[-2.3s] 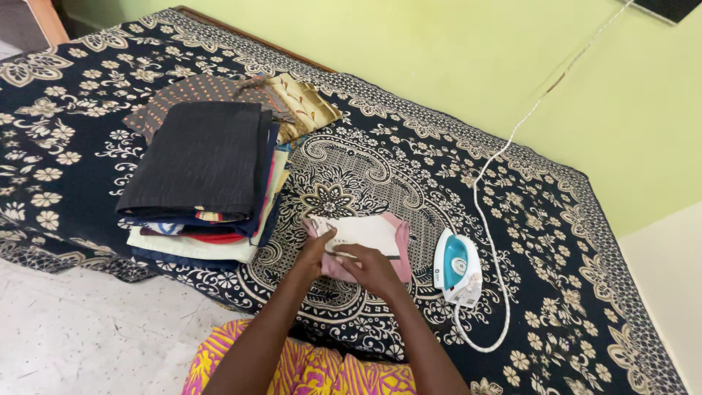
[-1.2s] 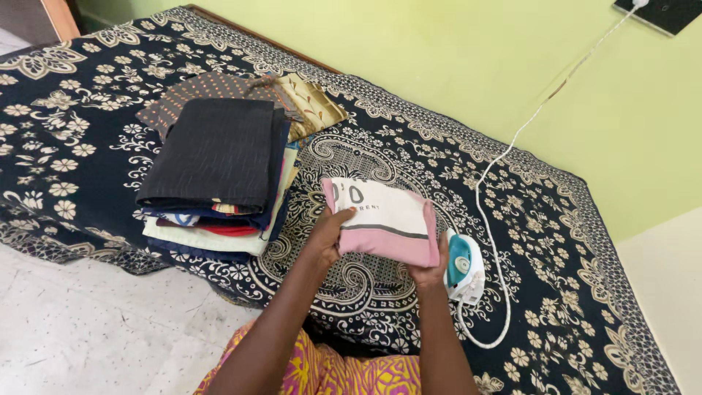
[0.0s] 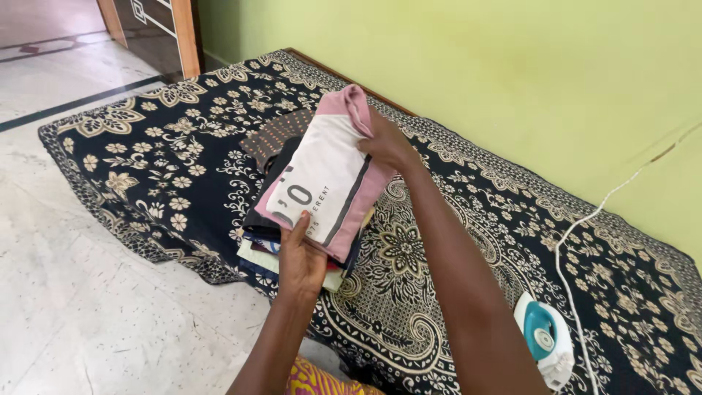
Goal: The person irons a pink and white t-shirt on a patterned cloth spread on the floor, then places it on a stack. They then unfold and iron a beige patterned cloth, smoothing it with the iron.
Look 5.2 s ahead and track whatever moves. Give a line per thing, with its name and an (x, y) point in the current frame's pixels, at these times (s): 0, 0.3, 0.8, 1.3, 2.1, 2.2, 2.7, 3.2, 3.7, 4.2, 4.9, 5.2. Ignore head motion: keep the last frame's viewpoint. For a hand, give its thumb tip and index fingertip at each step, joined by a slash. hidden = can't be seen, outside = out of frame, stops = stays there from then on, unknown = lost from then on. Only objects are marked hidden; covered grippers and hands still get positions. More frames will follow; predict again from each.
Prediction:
pink and white t-shirt: (327, 173) (311, 174) (333, 183) stops
beige leaf-patterned cloth: (397, 146) (397, 146) (397, 146) (397, 146) (397, 146) (397, 146) (397, 146) (412, 139) (437, 185) (569, 212) outside outside
blue patterned cloth: hidden hidden hidden hidden hidden hidden hidden hidden (418, 215) (539, 243) (655, 363) outside
left hand: (307, 215)/(295, 197) (296, 218)/(283, 205) (317, 179)/(307, 148) (357, 177)/(342, 148) (397, 223)/(386, 189) (422, 259)/(406, 229) (477, 319)/(474, 297) (470, 318)/(473, 308) (446, 271)/(450, 263) (442, 274)/(439, 266) (470, 282)/(469, 273) (463, 281)/(463, 274)
right hand: (359, 147)/(356, 102) (343, 128)/(343, 87) (386, 261)/(386, 237) (410, 293)/(410, 270) (414, 313)/(408, 297) (430, 301)/(422, 289) (421, 213)/(415, 211) (387, 167)/(383, 171) (463, 223)/(455, 224) (627, 232)/(616, 221) outside outside

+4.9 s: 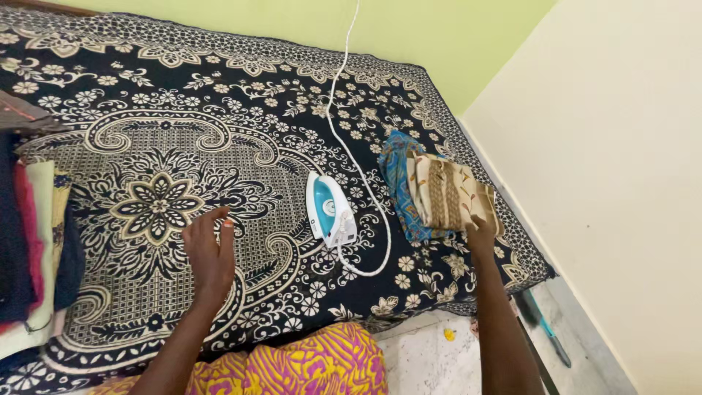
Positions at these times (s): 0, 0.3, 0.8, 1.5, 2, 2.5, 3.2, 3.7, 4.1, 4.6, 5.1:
beige leaf-patterned cloth: (450, 194) (470, 196) (449, 175) (52, 351) outside outside (89, 287) (136, 158) (147, 234) (82, 280) (90, 278)
blue patterned cloth: (401, 189) (421, 210) stops
left hand: (228, 224)/(226, 213) (221, 228)/(219, 219) (209, 237)/(213, 230) (126, 257)/(175, 226) (182, 250)/(226, 238) (194, 241)/(234, 242) (200, 230)/(223, 230) (130, 214)/(164, 208) (184, 243)/(172, 244) (196, 276)/(147, 241) (209, 285)/(157, 253)
right hand: (467, 220)/(472, 210) (433, 227)/(440, 198) (476, 168)/(477, 170) (287, 218)/(273, 215) (189, 236)/(208, 222) (216, 239)/(203, 224) (303, 190)/(292, 181) (332, 158)/(324, 152) (217, 292)/(212, 294) (266, 283)/(243, 239) (297, 254)/(268, 234)

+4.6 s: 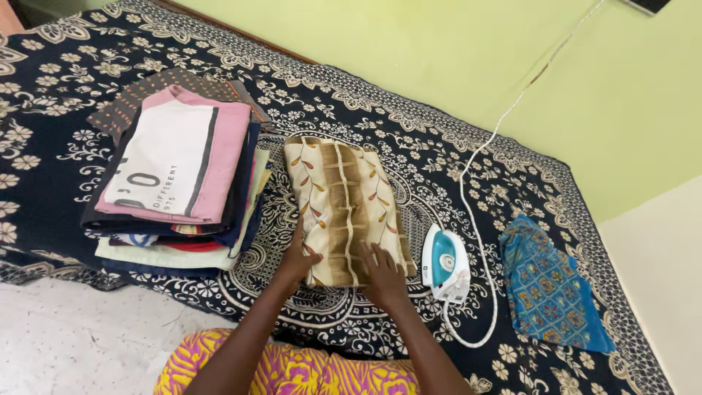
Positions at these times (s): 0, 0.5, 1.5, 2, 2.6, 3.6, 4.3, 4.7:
left hand: (321, 258)/(299, 216) (330, 268)/(301, 228) (335, 283)/(340, 281) (325, 281)/(332, 274) (313, 272)/(321, 260) (303, 288)/(315, 283) (299, 299)/(305, 298) (306, 302)/(312, 300)
right hand: (367, 289)/(365, 245) (399, 277)/(382, 250) (399, 281)/(375, 271) (411, 268)/(392, 258) (405, 253)/(392, 243) (408, 285)/(413, 275) (404, 282)/(396, 272) (394, 297)/(388, 282)

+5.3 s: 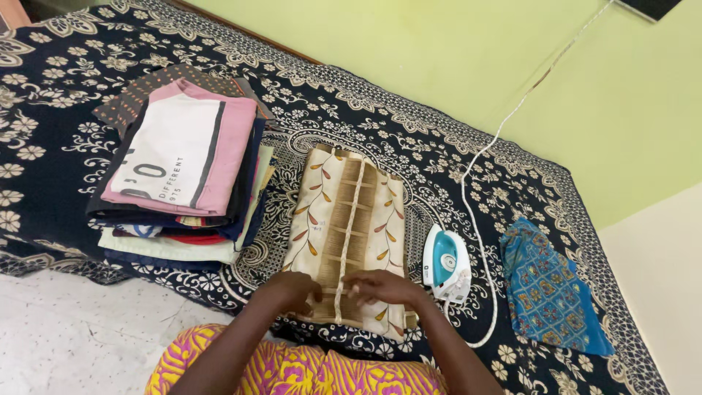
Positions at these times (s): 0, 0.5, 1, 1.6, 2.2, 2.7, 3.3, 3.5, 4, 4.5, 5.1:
white and teal iron: (446, 262) (443, 263) (431, 242) (371, 226) (390, 191) (329, 219) (356, 179) (365, 232) (376, 229) (389, 189) (390, 246)
left hand: (313, 307)/(320, 294) (353, 371)/(374, 352) (372, 367)/(380, 343) (365, 362)/(366, 330) (352, 355)/(356, 317) (342, 335)/(331, 314) (337, 298)/(334, 252) (337, 301)/(331, 245) (334, 301)/(346, 254) (334, 296)/(358, 261) (370, 356)/(386, 328)
right hand: (354, 287)/(343, 281) (448, 260)/(471, 244) (441, 244)/(453, 226) (384, 223)/(385, 201) (402, 195)/(408, 171) (344, 218)/(339, 195) (365, 175)/(368, 152) (379, 234)/(379, 207) (388, 233)/(393, 206) (400, 180)/(402, 157) (403, 246)/(404, 218)

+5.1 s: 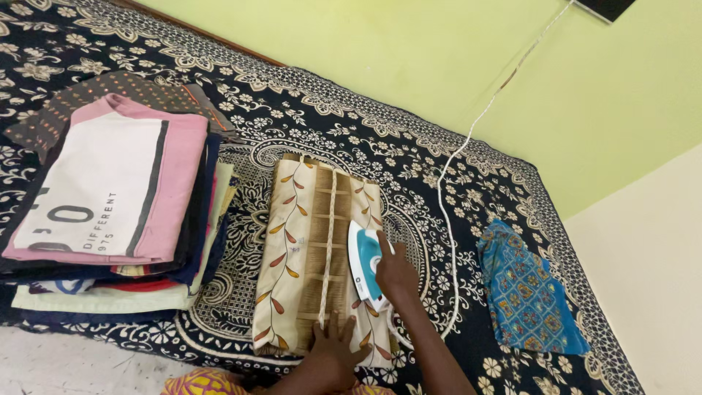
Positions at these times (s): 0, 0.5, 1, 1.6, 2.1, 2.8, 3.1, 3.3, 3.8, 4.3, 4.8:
white and teal iron: (370, 264) (382, 199) (360, 271) (339, 203) (322, 252) (289, 212) (286, 192) (296, 211) (332, 232) (341, 212) (367, 245)
left hand: (353, 383)/(369, 348) (358, 373)/(369, 343) (363, 382)/(372, 340) (356, 376)/(370, 342) (361, 379)/(370, 343) (365, 370)/(370, 340) (365, 362)/(373, 339) (363, 359)/(372, 333) (360, 364)/(373, 336) (361, 373)/(370, 337) (361, 384)/(370, 336)
right hand: (383, 261)/(382, 231) (393, 192)/(396, 170) (377, 267)/(373, 236) (352, 195)/(347, 171) (340, 247)/(332, 216) (302, 206)/(292, 177) (296, 185)/(288, 159) (308, 207)/(298, 178) (349, 230)/(343, 200) (353, 210)/(350, 181) (382, 243)/(380, 214)

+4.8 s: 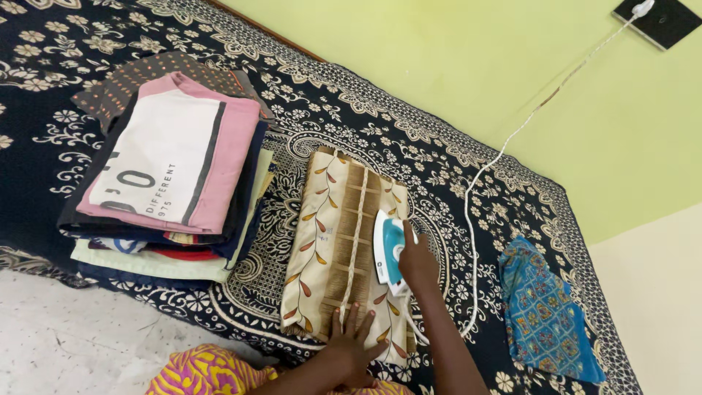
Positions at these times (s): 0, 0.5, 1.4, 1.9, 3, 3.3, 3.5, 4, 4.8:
white and teal iron: (392, 251) (402, 206) (346, 267) (324, 213) (378, 219) (388, 204) (392, 213) (420, 294) (391, 259)
left hand: (375, 388)/(387, 342) (376, 381)/(386, 342) (324, 348)/(316, 298) (323, 355)/(314, 299) (324, 359)/(315, 302) (319, 359)/(314, 301) (320, 358)/(314, 301) (319, 359)/(332, 308) (318, 366)/(332, 320)
right hand: (407, 251)/(408, 222) (416, 201)/(419, 178) (367, 265)/(357, 234) (341, 212)/(331, 182) (388, 216)/(392, 189) (400, 198)/(404, 175) (405, 210)/(410, 186) (436, 293)/(438, 261) (407, 260)/(408, 230)

